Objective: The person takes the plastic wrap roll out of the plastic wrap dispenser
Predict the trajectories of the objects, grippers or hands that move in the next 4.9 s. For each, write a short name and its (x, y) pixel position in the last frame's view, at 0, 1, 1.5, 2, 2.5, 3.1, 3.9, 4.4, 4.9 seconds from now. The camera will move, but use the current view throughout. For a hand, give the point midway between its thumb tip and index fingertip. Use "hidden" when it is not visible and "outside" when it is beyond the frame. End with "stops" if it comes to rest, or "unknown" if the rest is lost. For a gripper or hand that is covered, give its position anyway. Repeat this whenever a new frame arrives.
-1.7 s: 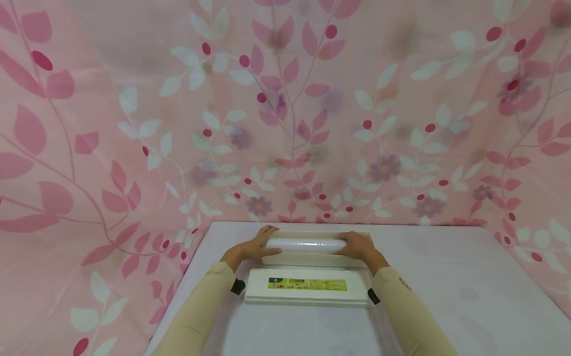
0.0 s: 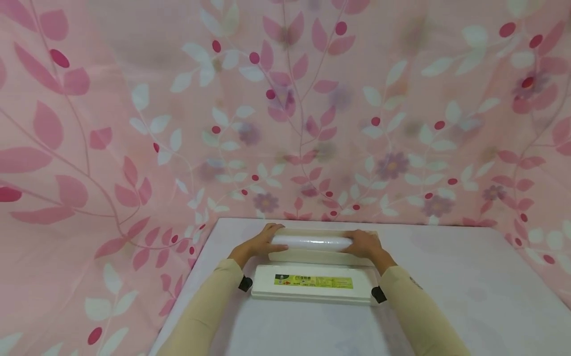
white plastic wrap roll: (312, 242) (313, 241) (313, 240) (314, 239) (313, 238) (317, 227) (313, 223) (317, 225) (322, 225)
right hand: (338, 245) (340, 244) (340, 244) (341, 242) (342, 242) (344, 235) (340, 232) (344, 234) (348, 234)

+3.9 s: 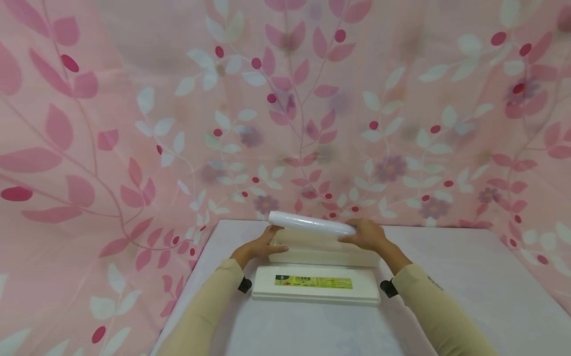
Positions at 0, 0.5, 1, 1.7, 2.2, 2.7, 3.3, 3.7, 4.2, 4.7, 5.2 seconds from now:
white plastic wrap roll: (313, 224) (317, 226) (321, 226) (329, 222) (335, 219) (346, 216) (355, 218) (368, 218) (382, 222) (394, 227) (400, 241)
right hand: (340, 233) (343, 235) (348, 235) (357, 233) (365, 230) (375, 229) (383, 234) (396, 237) (410, 241) (420, 251) (424, 268)

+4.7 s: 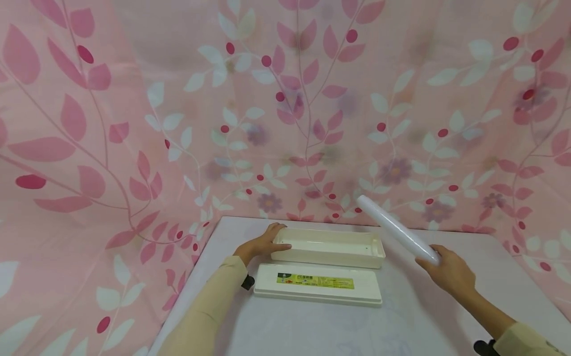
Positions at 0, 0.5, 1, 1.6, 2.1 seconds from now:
white plastic wrap roll: (398, 229) (403, 243) (400, 253) (397, 255) (395, 255)
right hand: (423, 254) (427, 270) (422, 281) (414, 283) (411, 283)

